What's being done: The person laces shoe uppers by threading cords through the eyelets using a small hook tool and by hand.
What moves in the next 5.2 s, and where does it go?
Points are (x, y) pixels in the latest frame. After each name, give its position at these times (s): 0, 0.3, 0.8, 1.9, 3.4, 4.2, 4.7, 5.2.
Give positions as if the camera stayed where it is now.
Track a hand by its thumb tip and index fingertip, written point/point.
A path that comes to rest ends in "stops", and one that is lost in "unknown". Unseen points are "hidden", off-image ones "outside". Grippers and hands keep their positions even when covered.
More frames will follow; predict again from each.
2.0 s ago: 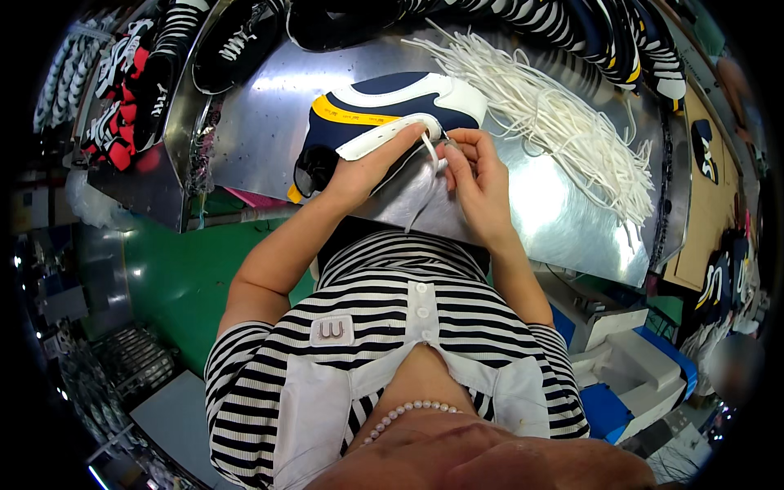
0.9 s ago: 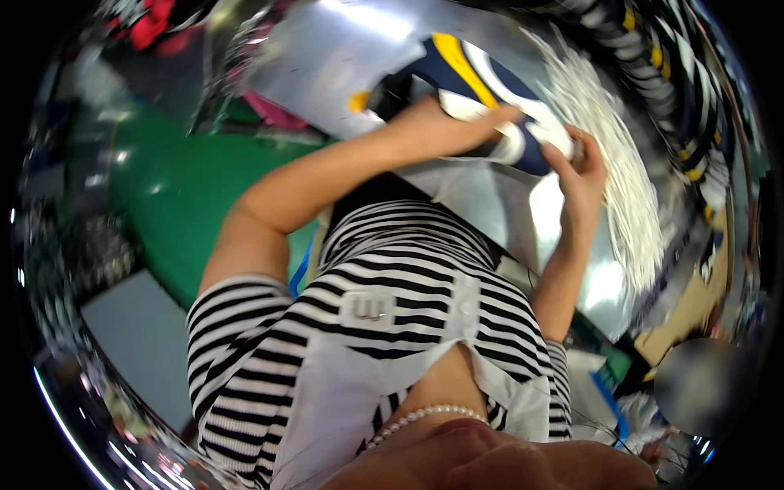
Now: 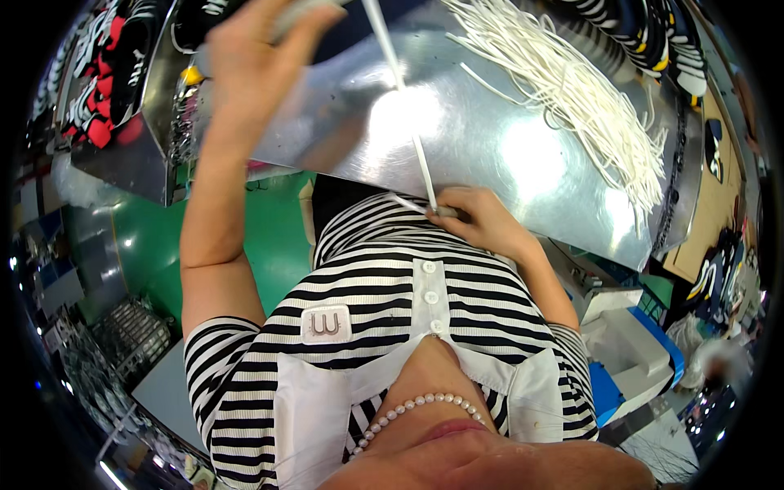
navy, white and yellow shoe upper: (300, 24) (398, 95) (397, 95) (399, 104) (385, 102) (423, 101) (431, 100) (413, 105)
white shoelace: (408, 116) (470, 158) (440, 101) (433, 84) (420, 152) (352, 75) (460, 113) (444, 129)
small hook tool: (446, 212) (513, 150) (464, 62) hidden (485, 93) (516, 104) (492, 97) (471, 105)
left hand: (331, 15)/outside (392, 105)/(392, 87) (428, 110)/(416, 97) (418, 116)/(430, 100) (402, 110)/(399, 107) (271, 66)/(273, 62) (458, 87)/(455, 77) (446, 91)/(424, 110)
right hand: (437, 213)/(437, 208) (483, 153)/(478, 144) (436, 65)/(442, 50) (432, 121)/(447, 110) (450, 97)/(471, 84) (486, 119)/(505, 95) (467, 102)/(463, 90) (445, 107)/(463, 84)

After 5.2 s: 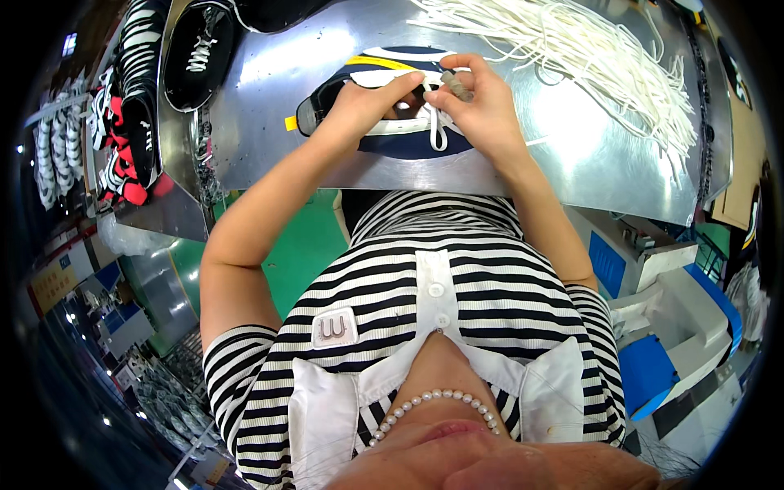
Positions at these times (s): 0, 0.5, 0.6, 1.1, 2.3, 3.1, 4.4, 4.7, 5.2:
navy, white and yellow shoe upper: (394, 102) (401, 99) (400, 100) (397, 101) (401, 110) (391, 101) (387, 126) stops
white shoelace: (435, 116) (437, 118) (437, 119) (432, 121) (435, 104) (416, 99) (421, 125) (427, 126) (415, 127)
small hook tool: (456, 85) (460, 90) (460, 91) hidden hidden (424, 118) (421, 80) (420, 86) (422, 104)
left hand: (423, 78)/(413, 102) (424, 94)/(413, 93) (423, 95)/(414, 95) (409, 95)/(410, 110) (406, 132)/(399, 128) (406, 127)/(397, 113) (409, 119)/(373, 80) (397, 109)/(375, 86) (393, 112)/(373, 85)
right hand: (429, 95)/(443, 66) (454, 92)/(459, 89) (454, 93)/(459, 90) (458, 74)/(463, 70) (454, 73)/(451, 58) (419, 122)/(432, 112) (397, 94)/(399, 89) (417, 99)/(420, 87) (417, 115)/(423, 98)

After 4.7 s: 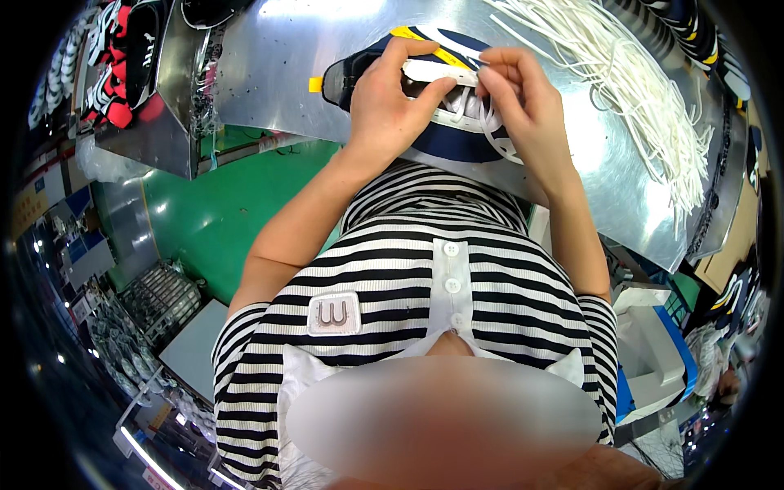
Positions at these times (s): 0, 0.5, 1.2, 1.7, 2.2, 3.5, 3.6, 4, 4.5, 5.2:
navy, white and yellow shoe upper: (431, 96) (436, 93) (439, 85) (450, 72) (458, 28) (439, 59) (439, 60) (436, 62) (437, 60) (442, 80)
white shoelace: (472, 108) (459, 105) (475, 93) (476, 77) (489, 46) (472, 58) (472, 58) (469, 65) (459, 121) hidden
small hook tool: (483, 66) (477, 84) (530, 91) (513, 120) (526, 87) (499, 103) (498, 104) (485, 96) (466, 86) hidden
left hand: (444, 81)/(428, 50) (440, 82)/(426, 49) (432, 70)/(426, 36) (457, 110)/(458, 73) (465, 77)/(471, 60) (461, 84)/(440, 66) (462, 86)/(442, 68) (461, 96)/(451, 78) (445, 107)/(446, 101) (449, 111)/(450, 101)
right hand: (478, 78)/(480, 66) (470, 94)/(480, 79) (503, 93)/(516, 84) (498, 123)/(511, 113) (493, 83)/(495, 77) (491, 102)/(498, 96) (487, 104)/(495, 100) (471, 88)/(486, 83) (482, 97)/(470, 71) unknown

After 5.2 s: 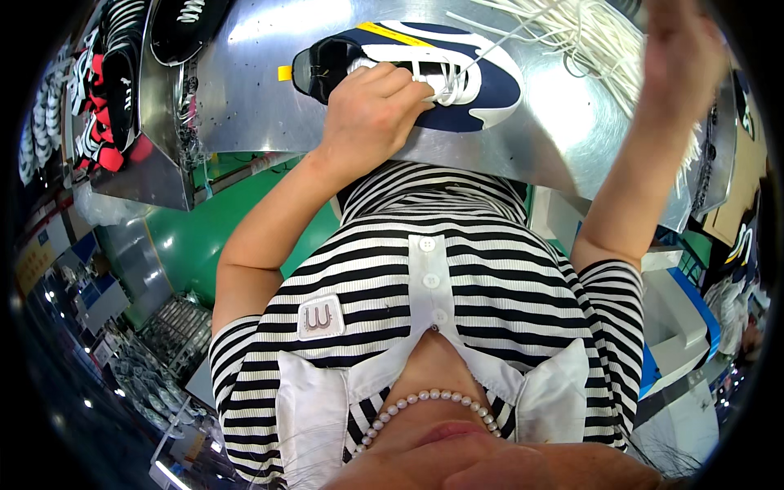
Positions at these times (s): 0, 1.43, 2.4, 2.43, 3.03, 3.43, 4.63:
navy, white and yellow shoe upper: (410, 76) (390, 78) (403, 84) (403, 84) (403, 88) (408, 76) (405, 64)
small hook tool: hidden (455, 56) (452, 65) (453, 65) (473, 49) (485, 40) (462, 96)
left hand: (422, 105)/(421, 95) (415, 69)/(386, 38) (403, 78)/(397, 42) (403, 77)/(397, 41) (407, 83)/(408, 44) (415, 79)/(407, 43) (408, 92)/(397, 68)

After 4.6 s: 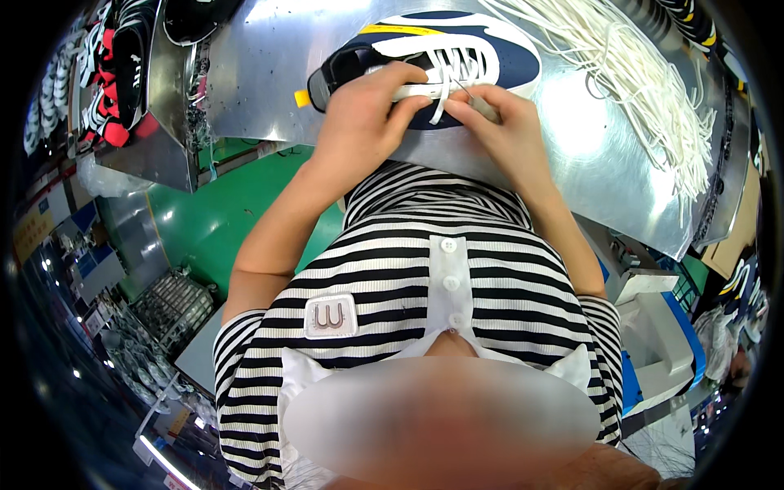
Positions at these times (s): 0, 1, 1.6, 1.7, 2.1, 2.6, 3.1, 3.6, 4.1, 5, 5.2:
navy, white and yellow shoe upper: (426, 67) (403, 77) (405, 80) (411, 76) (424, 75) (418, 84) (421, 107) (409, 108) (409, 114) (433, 120) (446, 115)
white shoelace: (450, 73) (444, 63) (444, 65) (448, 63) (450, 65) (452, 77) (454, 94) (454, 97) (454, 100) (467, 116) (478, 122)
small hook tool: (480, 105) (457, 107) (477, 104) (467, 107) (456, 107) (476, 124) (504, 69) (503, 91) (494, 79) hidden hidden
left hand: (427, 96)/(418, 70) (430, 103)/(417, 76) (427, 103)/(421, 79) (429, 103)/(424, 79) (429, 105)/(422, 83) (427, 116)/(427, 91) (429, 106)/(407, 105) (432, 72)/(409, 88) (438, 75)/(408, 88) (436, 73)/(405, 80) (438, 77)/(416, 73)
right hand: (453, 101)/(456, 96) (457, 110)/(466, 109) (479, 111)/(487, 112) (472, 112)/(482, 113) (459, 110)/(468, 113) (485, 125)/(490, 120) (481, 68)/(484, 61) (491, 95)/(491, 87) (486, 86)/(491, 79) (499, 108)/(479, 100) (516, 117)/(492, 107)

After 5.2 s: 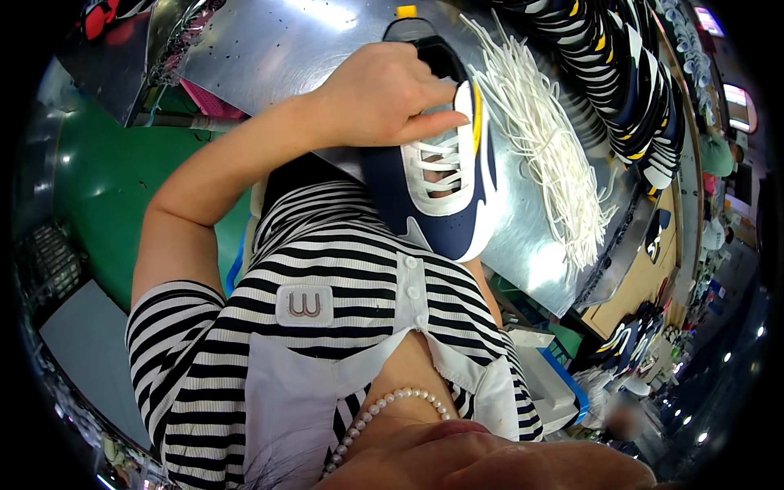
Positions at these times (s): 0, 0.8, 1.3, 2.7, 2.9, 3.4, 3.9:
navy, white and yellow shoe upper: (432, 149) (450, 141) (432, 110) hidden hidden hidden hidden
white shoelace: (439, 165) (441, 153) (424, 131) hidden hidden hidden hidden
navy, white and yellow shoe upper: hidden hidden hidden outside (427, 58) (417, 72) (372, 65)
white shoelace: hidden hidden hidden outside (747, 147) (431, 188) (412, 125)
left hand: (437, 120)/(420, 109) (395, 118)/(414, 121) (366, 89)/(385, 78) outside (418, 91)/(421, 72) (426, 66)/(415, 46) (437, 46)/(423, 80)
right hand: (462, 172)/(445, 159) (465, 173)/(445, 154) (483, 129)/(466, 121) (614, 11)/(610, 7) unknown

